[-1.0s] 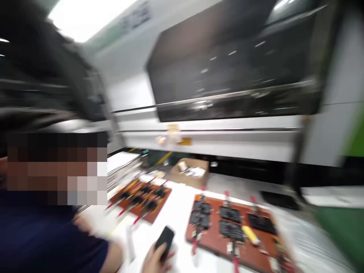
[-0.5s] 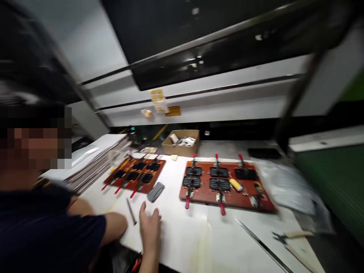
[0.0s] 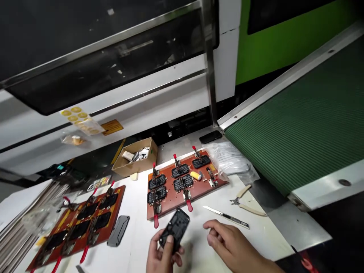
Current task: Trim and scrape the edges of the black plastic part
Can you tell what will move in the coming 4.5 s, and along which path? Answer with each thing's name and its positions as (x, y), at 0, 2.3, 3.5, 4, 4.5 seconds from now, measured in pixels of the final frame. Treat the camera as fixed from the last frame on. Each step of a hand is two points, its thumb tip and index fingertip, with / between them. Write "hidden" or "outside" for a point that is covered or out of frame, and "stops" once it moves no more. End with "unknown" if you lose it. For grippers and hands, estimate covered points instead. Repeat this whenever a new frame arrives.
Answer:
black plastic cover: (175, 230) (210, 172) stops
left hand: (170, 223)/(164, 223) (207, 170)/(203, 165) (119, 191)/(117, 191) (140, 190)/(143, 188) (139, 191)/(142, 189)
right hand: (208, 238)/(202, 231) (219, 240)/(212, 241) (202, 197)/(200, 200) (185, 150)/(186, 150) (188, 147)/(192, 147)

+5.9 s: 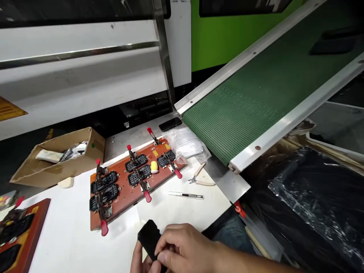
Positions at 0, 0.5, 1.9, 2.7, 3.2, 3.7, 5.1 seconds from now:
black plastic cover: (152, 242) (151, 258) outside outside hidden hidden (172, 262)
beige-handled cutting pliers: (198, 178) (195, 181) outside (202, 180) stops
slim utility knife: (187, 195) (187, 195) (187, 195) (178, 199) (179, 208) (184, 203) (189, 271)
right hand: (163, 256)/(154, 257) (202, 186)/(192, 179) outside (187, 199)/(178, 200) (183, 214)/(175, 211) (185, 209)/(177, 202) (191, 271)/(176, 265)

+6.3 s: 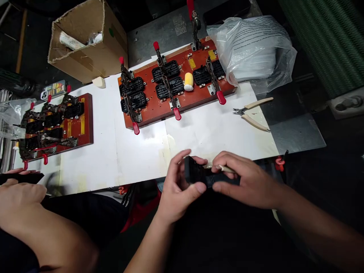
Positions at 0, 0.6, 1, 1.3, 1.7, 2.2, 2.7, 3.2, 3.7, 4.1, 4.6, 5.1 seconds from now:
black plastic cover: (197, 173) (202, 173) (198, 172) (198, 172) (199, 173) (203, 177) (176, 152) (180, 152) stops
slim utility knife: (222, 168) (227, 169) (211, 182) (211, 182) (211, 180) (237, 131) (229, 138) stops
small yellow and white bottle: (188, 81) (188, 81) (188, 81) (188, 81) (188, 81) (188, 81) (183, 64) (196, 151) (189, 149) (197, 155) (184, 138) (183, 136)
left hand: (206, 186)/(192, 154) (208, 185)/(205, 156) (205, 184)/(201, 157) (206, 184)/(202, 157) (206, 186)/(202, 159) (208, 191)/(204, 162) (176, 157)/(161, 138) (189, 162)/(173, 138) stops
right hand: (214, 181)/(213, 173) (217, 174)/(208, 167) (221, 186)/(207, 176) (221, 185)/(207, 175) (220, 182)/(207, 172) (227, 136)/(221, 129) (177, 76)/(182, 72) (197, 156)/(187, 149) (190, 154)/(179, 149) (192, 156)/(180, 152) (181, 147)/(181, 142) (177, 144)/(178, 140)

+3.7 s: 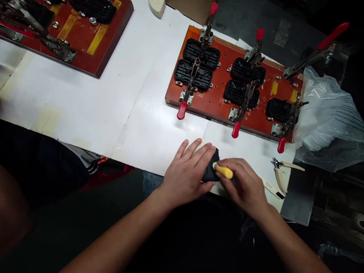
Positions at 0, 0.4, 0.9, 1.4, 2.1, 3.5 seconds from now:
small yellow and white bottle: (224, 171) (231, 183) (225, 154) (227, 154) (227, 155) (293, 149)
right hand: (224, 178)/(221, 168) (226, 181)/(221, 172) (221, 166)/(224, 161) (219, 160)/(222, 157) (225, 168)/(225, 162) (270, 151)/(284, 132)

